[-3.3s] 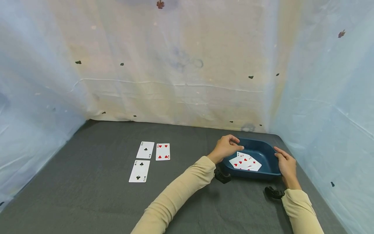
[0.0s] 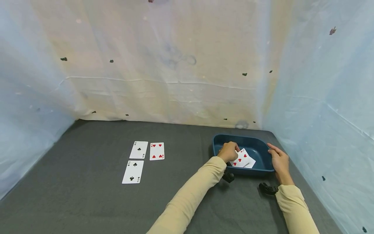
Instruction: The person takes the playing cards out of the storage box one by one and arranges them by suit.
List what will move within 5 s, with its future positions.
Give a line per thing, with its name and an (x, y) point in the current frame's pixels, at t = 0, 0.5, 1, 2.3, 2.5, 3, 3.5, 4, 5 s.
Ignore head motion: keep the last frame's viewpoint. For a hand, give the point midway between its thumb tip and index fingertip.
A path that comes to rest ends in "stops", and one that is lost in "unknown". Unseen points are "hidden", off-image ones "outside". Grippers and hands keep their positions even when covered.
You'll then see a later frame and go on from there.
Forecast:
three of hearts playing card: (240, 158) (241, 154) (243, 151) (216, 151) (206, 150) (184, 153) (166, 158) (159, 170) (155, 174)
left hand: (235, 155) (235, 150) (235, 148) (206, 149) (196, 148) (173, 151) (155, 157) (149, 167) (144, 170)

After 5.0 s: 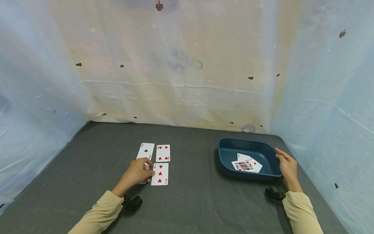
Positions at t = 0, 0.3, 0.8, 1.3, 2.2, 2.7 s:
left hand: (150, 171) (151, 167) (164, 161) (184, 154) (216, 141) (233, 138)

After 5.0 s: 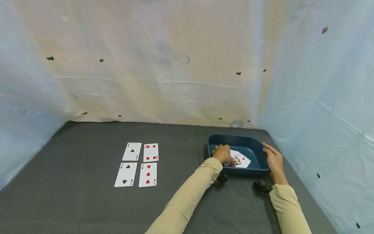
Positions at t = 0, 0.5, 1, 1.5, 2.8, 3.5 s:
king of diamonds playing card: (235, 161) (236, 161) (236, 159) (236, 155) (236, 146) (223, 141)
left hand: (231, 163) (231, 163) (233, 158) (234, 152) (230, 145) (217, 142)

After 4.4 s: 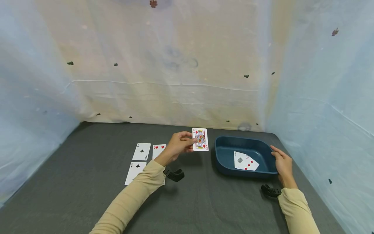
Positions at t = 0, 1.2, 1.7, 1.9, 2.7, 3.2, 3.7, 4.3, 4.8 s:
king of diamonds playing card: (200, 139) (180, 150) (180, 154) stops
left hand: (194, 139) (174, 149) (173, 152) (173, 152) (179, 147) (193, 141) (214, 139) (232, 143) (237, 145)

